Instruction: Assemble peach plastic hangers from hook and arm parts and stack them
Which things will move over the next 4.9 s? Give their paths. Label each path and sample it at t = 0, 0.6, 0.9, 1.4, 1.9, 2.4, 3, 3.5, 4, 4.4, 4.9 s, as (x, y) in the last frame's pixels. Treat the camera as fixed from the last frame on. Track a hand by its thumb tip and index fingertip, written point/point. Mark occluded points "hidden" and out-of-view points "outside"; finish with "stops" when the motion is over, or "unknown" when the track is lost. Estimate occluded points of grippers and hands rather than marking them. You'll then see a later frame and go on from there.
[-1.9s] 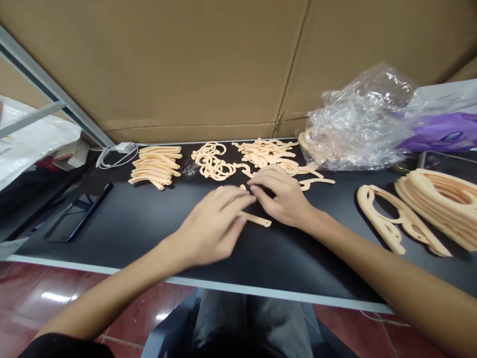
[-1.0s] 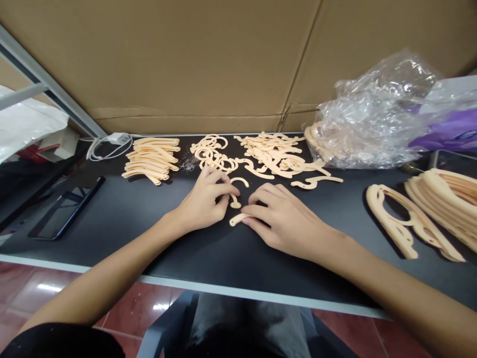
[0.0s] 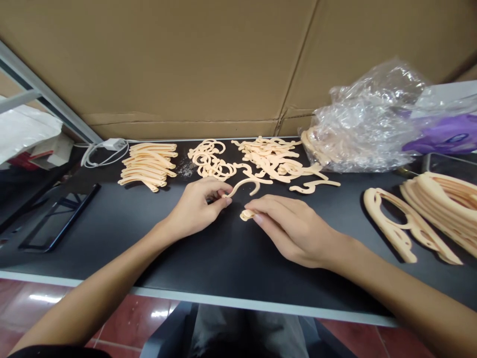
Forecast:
peach plastic hanger hook: (242, 183) (236, 198) (245, 189) (231, 197) (226, 211) (229, 220) (231, 241) (235, 249) (239, 254) (240, 248) (241, 249)
peach curved hanger arm: (248, 214) (248, 209) (249, 209) (253, 209) (253, 210) (254, 214) (255, 225) (256, 230) (255, 230) (254, 225) (253, 225)
left hand: (231, 200)/(233, 198) (243, 207)/(241, 204) (244, 207)/(243, 202) (247, 209)/(245, 207) (241, 212)/(245, 211) (242, 216)/(249, 216) (241, 232)/(252, 230) (244, 240)/(256, 234) (244, 238)/(257, 233) (244, 231)/(254, 229) (238, 228)/(250, 230)
right hand: (260, 217)/(247, 215) (254, 210)/(245, 213) (257, 208)/(250, 217) (259, 209)/(253, 221) (260, 210)/(258, 221) (263, 214)/(268, 223) (266, 224)/(276, 231) (276, 228)/(278, 238) (277, 229)/(276, 239) (277, 226)/(274, 234) (269, 226)/(273, 235)

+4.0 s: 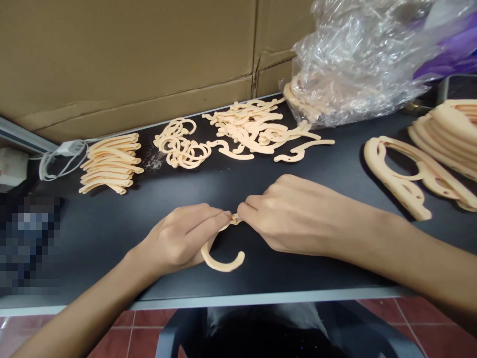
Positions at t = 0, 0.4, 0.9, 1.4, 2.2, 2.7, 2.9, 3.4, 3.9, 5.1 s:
peach plastic hanger hook: (214, 255) (216, 247) (218, 246) (220, 248) (206, 210) (177, 166) (142, 147) (147, 144) (209, 157) (213, 181)
peach curved hanger arm: (237, 219) (236, 214) (237, 213) (237, 211) (237, 209) (226, 189) (221, 179) (212, 193) (211, 194) (196, 231)
left hand: (221, 233)/(234, 225) (219, 225)/(230, 221) (213, 222)/(227, 223) (216, 220)/(227, 220) (225, 216)/(228, 213) (198, 181)/(202, 175) (176, 168)/(184, 169) (177, 175)/(185, 175) (207, 205)/(209, 201) (159, 234)/(164, 225)
right hand: (261, 213)/(262, 224) (260, 209)/(259, 219) (250, 212)/(257, 220) (257, 208)/(255, 219) (236, 214)/(251, 214) (237, 194)/(235, 192) (238, 182)/(227, 171) (228, 202)/(222, 194) (249, 170)/(227, 159) (223, 207)/(218, 199)

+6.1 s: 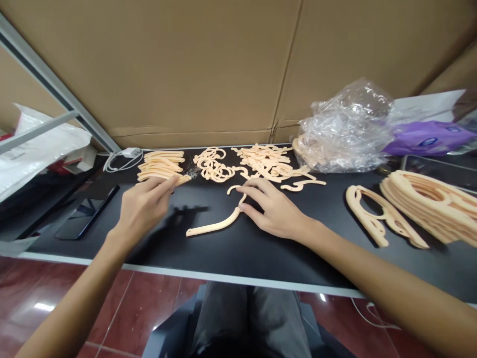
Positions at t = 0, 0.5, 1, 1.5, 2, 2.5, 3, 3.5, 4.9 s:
peach plastic hanger hook: (237, 189) (240, 192) (243, 194) (243, 190) (245, 180) (245, 181) (230, 181) (231, 202) (243, 203)
peach curved hanger arm: (214, 227) (214, 227) (214, 227) (219, 226) (215, 204) (222, 201) (227, 201) (204, 189) (210, 195)
peach curved hanger arm: (179, 180) (248, 190) (246, 187) (249, 199) (261, 195) (276, 215) (277, 213) (277, 214) (286, 225)
left hand: (171, 189)/(179, 179) (242, 196)/(247, 192) (233, 187)/(233, 188) (246, 206)/(239, 198) (239, 206)/(236, 206) (243, 202)/(244, 200) (240, 204)/(242, 203) (235, 204)/(246, 201) (238, 212)/(255, 210)
right hand: (242, 205)/(237, 192) (255, 192)/(246, 189) (261, 184)/(258, 185) (250, 200)/(247, 206) (253, 192)/(250, 200) (251, 205)/(252, 215) (254, 203)/(254, 213) (255, 203)/(252, 212) (261, 210)/(269, 222)

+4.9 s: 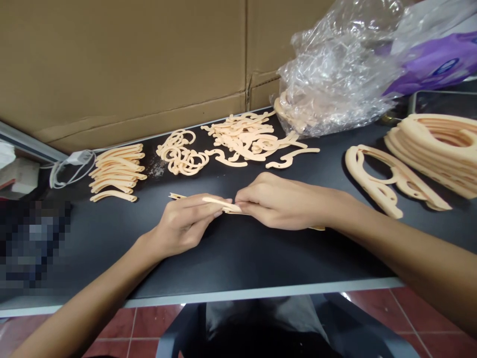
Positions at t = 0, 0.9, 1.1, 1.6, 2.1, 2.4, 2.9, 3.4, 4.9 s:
peach plastic hanger hook: (219, 203) (222, 199) (219, 191) (214, 165) (205, 182) (202, 185) (198, 183) (194, 182) (193, 182)
peach curved hanger arm: (180, 198) (169, 204) (169, 204) (203, 199) (183, 208) (171, 213) (154, 221) (143, 231) (153, 231)
peach curved hanger arm: (276, 219) (277, 217) (276, 216) (248, 200) (249, 201) (247, 203) (245, 204) (242, 199) (233, 231)
peach notched hanger end piece: (227, 161) (227, 161) (227, 161) (227, 161) (227, 161) (228, 163) (234, 172) (229, 163) (235, 189)
left hand: (215, 215)/(233, 212) (221, 213)/(239, 210) (221, 209)/(233, 204) (215, 198)/(214, 196) (216, 204)/(218, 193) (216, 209)/(224, 207) (207, 206)/(219, 205) (201, 206)/(214, 205) (224, 232)/(232, 233)
right hand: (243, 206)/(255, 219) (238, 207)/(257, 220) (234, 208)/(251, 221) (238, 204)/(235, 206) (249, 159)/(248, 167) (245, 174)/(239, 173) (241, 178)/(245, 182) (248, 159)/(247, 166) (233, 191)/(235, 193)

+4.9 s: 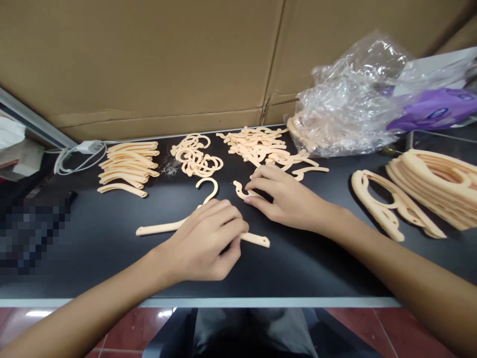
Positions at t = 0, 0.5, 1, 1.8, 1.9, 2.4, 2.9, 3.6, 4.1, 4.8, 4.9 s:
peach plastic hanger hook: (210, 184) (205, 183) (170, 178) (162, 190) (162, 190) (162, 192) (162, 188) (164, 189) (166, 189) (167, 183) (167, 184)
peach curved hanger arm: (165, 228) (163, 219) (146, 197) (146, 212) (146, 212) (148, 208) (146, 207) (149, 208) stops
peach curved hanger arm: (246, 236) (237, 232) (223, 211) (216, 211) (216, 211) (213, 213) stops
peach notched hanger end piece: (247, 196) (253, 198) (257, 197) (259, 213) (259, 212) (259, 217) (257, 218) (257, 221) (258, 222) (250, 221) (248, 221)
left hand: (238, 236)/(244, 238) (239, 235)/(240, 237) (225, 214)/(228, 217) (229, 213)/(231, 219) (229, 213)/(234, 218) (236, 218)/(235, 223) (238, 219)/(235, 225) (240, 221)/(237, 228) stops
right hand: (247, 197)/(248, 199) (253, 199)/(248, 200) (259, 198)/(253, 205) (255, 206)/(263, 218) (254, 207)/(264, 219) (251, 210)/(261, 221) (252, 210)/(260, 221) (251, 214)/(260, 225) (253, 215)/(263, 228) (253, 217)/(268, 227) (255, 217)/(271, 228)

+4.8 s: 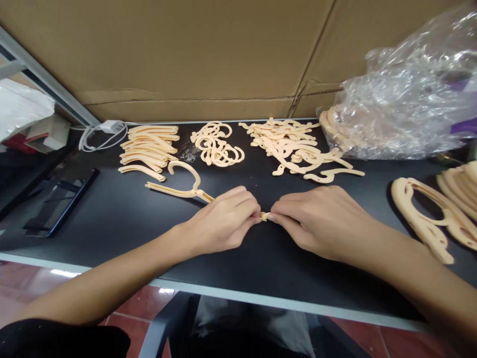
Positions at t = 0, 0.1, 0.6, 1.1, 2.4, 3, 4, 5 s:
peach plastic hanger hook: (188, 168) (188, 169) (186, 169) (186, 169) (200, 176) (205, 180) (211, 194) (259, 189)
peach curved hanger arm: (172, 191) (172, 191) (172, 191) (173, 190) (166, 207) (169, 210) (144, 220) (230, 220)
peach curved hanger arm: (230, 206) (229, 205) (228, 206) (229, 206) (235, 207) (243, 219) (244, 229) (341, 216)
peach notched hanger end piece: (269, 217) (268, 217) (266, 217) (266, 218) (277, 217) (306, 221) hidden (389, 196)
peach notched hanger end piece: hidden hidden hidden hidden hidden (314, 163) (230, 185) (214, 190)
left hand: (258, 215)/(257, 224) (258, 214)/(257, 224) (259, 215)/(257, 224) (259, 216)/(259, 224) (261, 213)/(262, 212) (254, 221)/(277, 223) (226, 163)/(223, 176) (223, 193)/(223, 192)
right hand: (274, 213)/(288, 226) (275, 213)/(291, 228) (284, 219)/(290, 233) (290, 221)/(285, 234) (286, 198)/(272, 203) (306, 166)/(300, 167) (258, 228)/(245, 210) (249, 227)/(249, 229)

